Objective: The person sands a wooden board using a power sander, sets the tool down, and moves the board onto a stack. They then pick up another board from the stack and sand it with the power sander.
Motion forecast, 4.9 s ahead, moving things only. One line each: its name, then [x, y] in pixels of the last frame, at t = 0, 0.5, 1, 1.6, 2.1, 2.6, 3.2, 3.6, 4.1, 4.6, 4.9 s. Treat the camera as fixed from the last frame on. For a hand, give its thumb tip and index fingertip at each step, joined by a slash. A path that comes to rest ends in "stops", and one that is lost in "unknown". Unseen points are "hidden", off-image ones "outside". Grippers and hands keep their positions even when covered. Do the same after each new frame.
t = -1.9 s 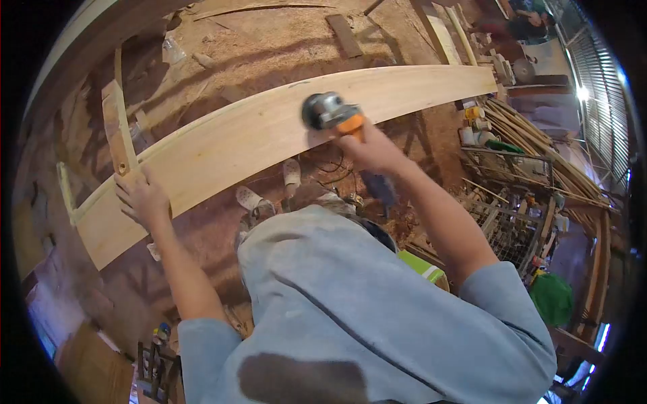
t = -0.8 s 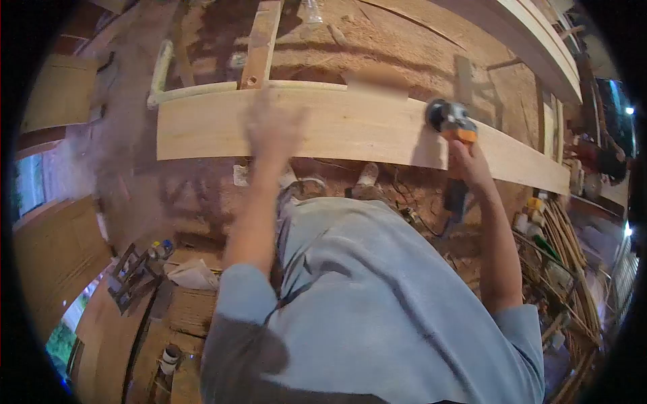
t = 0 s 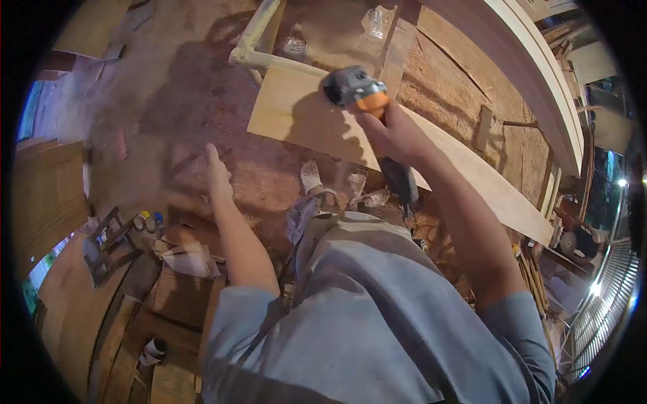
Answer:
small orange and grey power sander: [372, 104] [313, 81] [450, 149] [500, 194] [426, 145] [298, 101] [298, 127] [335, 158] [305, 156] [450, 216] [483, 229]
left hand: [206, 140]/[209, 149] [207, 119]/[222, 122] [302, 72]/[276, 73] [303, 72]/[275, 74] [245, 77]/[249, 83] [203, 134]/[204, 143] [217, 167]/[219, 174] [209, 160]/[210, 165] [202, 101]/[202, 104] [329, 112]/[307, 100] [327, 110]/[308, 94]
right hand: [362, 114]/[371, 106] [299, 93]/[319, 78] [438, 154]/[440, 148] [495, 189]/[490, 191] [414, 144]/[417, 139] [283, 112]/[309, 105] [286, 142]/[311, 129] [314, 168]/[336, 151] [302, 172]/[328, 159] [440, 218]/[445, 213] [476, 224]/[471, 221]

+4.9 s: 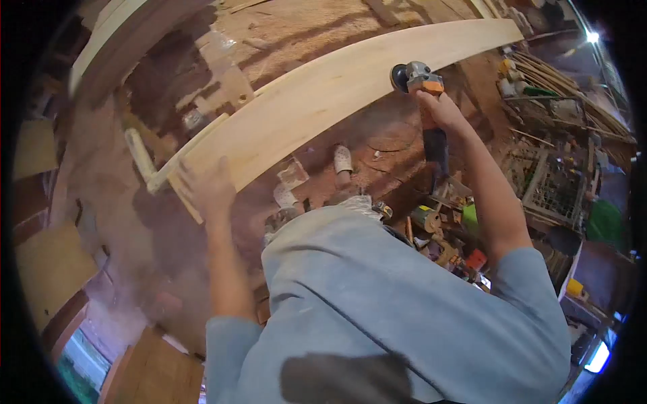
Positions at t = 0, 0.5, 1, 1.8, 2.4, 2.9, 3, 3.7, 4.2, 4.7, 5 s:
small orange and grey power sander: [431, 89] [215, 191] [338, 86] [491, 81] [454, 171] [471, 167] [471, 164] [465, 105] [446, 99] [463, 119] [479, 138]
left hand: [222, 157]/[205, 160] [127, 214]/[123, 215] [223, 147]/[202, 139] [313, 81]/[297, 74] [439, 78]/[424, 67] [429, 31]/[409, 30] [431, 31]/[413, 34] [335, 46]/[315, 54] [282, 62]/[259, 74] [416, 36]/[389, 9] [444, 56]/[429, 41]
right hand: [419, 92]/[416, 94] [218, 209]/[220, 185] [334, 103]/[339, 88] [491, 74]/[487, 75] [455, 164]/[450, 165] [473, 157]/[469, 159] [474, 155]/[469, 157] [464, 96]/[459, 100] [443, 90]/[439, 98] [464, 111]/[458, 116] [480, 128]/[473, 130]

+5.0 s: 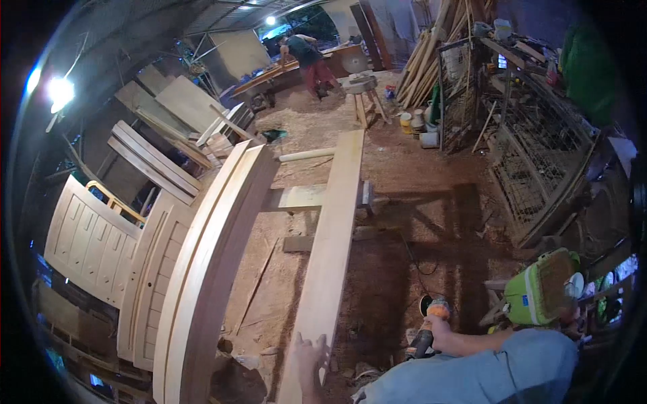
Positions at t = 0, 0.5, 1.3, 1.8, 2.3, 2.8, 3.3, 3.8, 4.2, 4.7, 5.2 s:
small orange and grey power sander: [434, 319] [452, 333] [460, 367] [481, 395] [451, 380] [469, 390] [415, 346] [417, 349] [366, 364] [322, 344] [326, 344]
long pale wooden board: [331, 252] [321, 253] [297, 260] [263, 281] [259, 305] [246, 301] [247, 282] stops
left hand: [325, 340]/[310, 336] [316, 337]/[312, 331] [270, 314]/[267, 320] [252, 331]/[248, 334] [267, 327]/[266, 325] [255, 321]/[249, 317] [391, 372]/[382, 377] [419, 377]/[411, 377] [376, 369]/[372, 371] [334, 348]/[332, 348] [344, 355]/[340, 356]
right hand: [423, 316]/[424, 318] [449, 327]/[450, 324] [470, 355]/[468, 353] [501, 381]/[499, 381] [468, 364]/[468, 362] [487, 373]/[481, 373] [415, 341]/[411, 340] [414, 350]/[408, 354] [422, 371]/[430, 364] [431, 386]/[439, 369] [431, 383]/[438, 365]

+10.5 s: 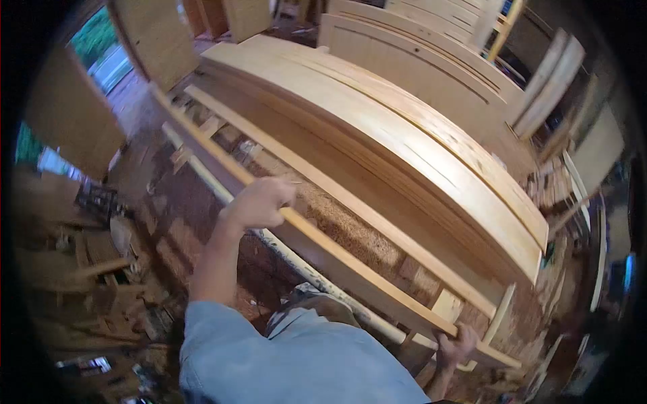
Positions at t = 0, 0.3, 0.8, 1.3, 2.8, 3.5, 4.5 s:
long pale wooden board with notched ends: [313, 242] [350, 292] [377, 292] [379, 291] [344, 322] stops
large yellow disc sander: hidden hidden hidden hidden hidden [398, 375] [404, 343]
left hand: [279, 209]/[283, 202] [287, 241]/[284, 226] [334, 230]/[323, 222] [329, 224]/[317, 220] [422, 319]/[418, 316] [446, 339]/[452, 329] [443, 350]/[438, 343]
right hand: [439, 329]/[453, 326] [409, 327]/[428, 318] [370, 383]/[390, 379] [376, 385]/[396, 388] outside/[298, 403] [308, 371]/[307, 370] [375, 339]/[373, 338]

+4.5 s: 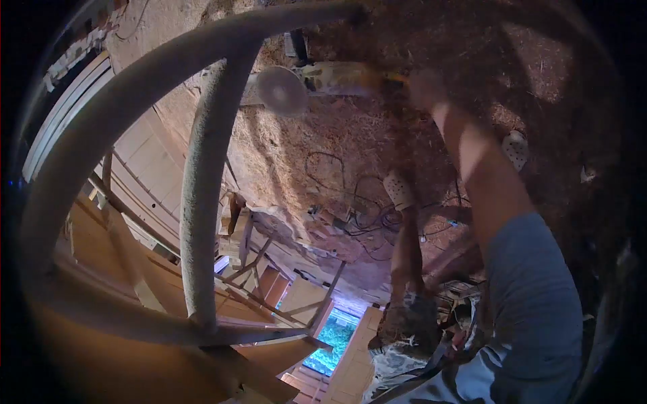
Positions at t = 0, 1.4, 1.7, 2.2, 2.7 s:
long pale wooden board: [195, 323] [195, 323] [227, 283] [226, 303] [224, 281]
large yellow disc sander: [344, 79] outside outside outside outside
left hand: [165, 343]/[175, 331] [192, 350]/[188, 335] [231, 294]/[234, 286] [241, 314]/[250, 309] [224, 299]/[224, 291]
right hand: [407, 92]/[411, 88] outside outside outside outside

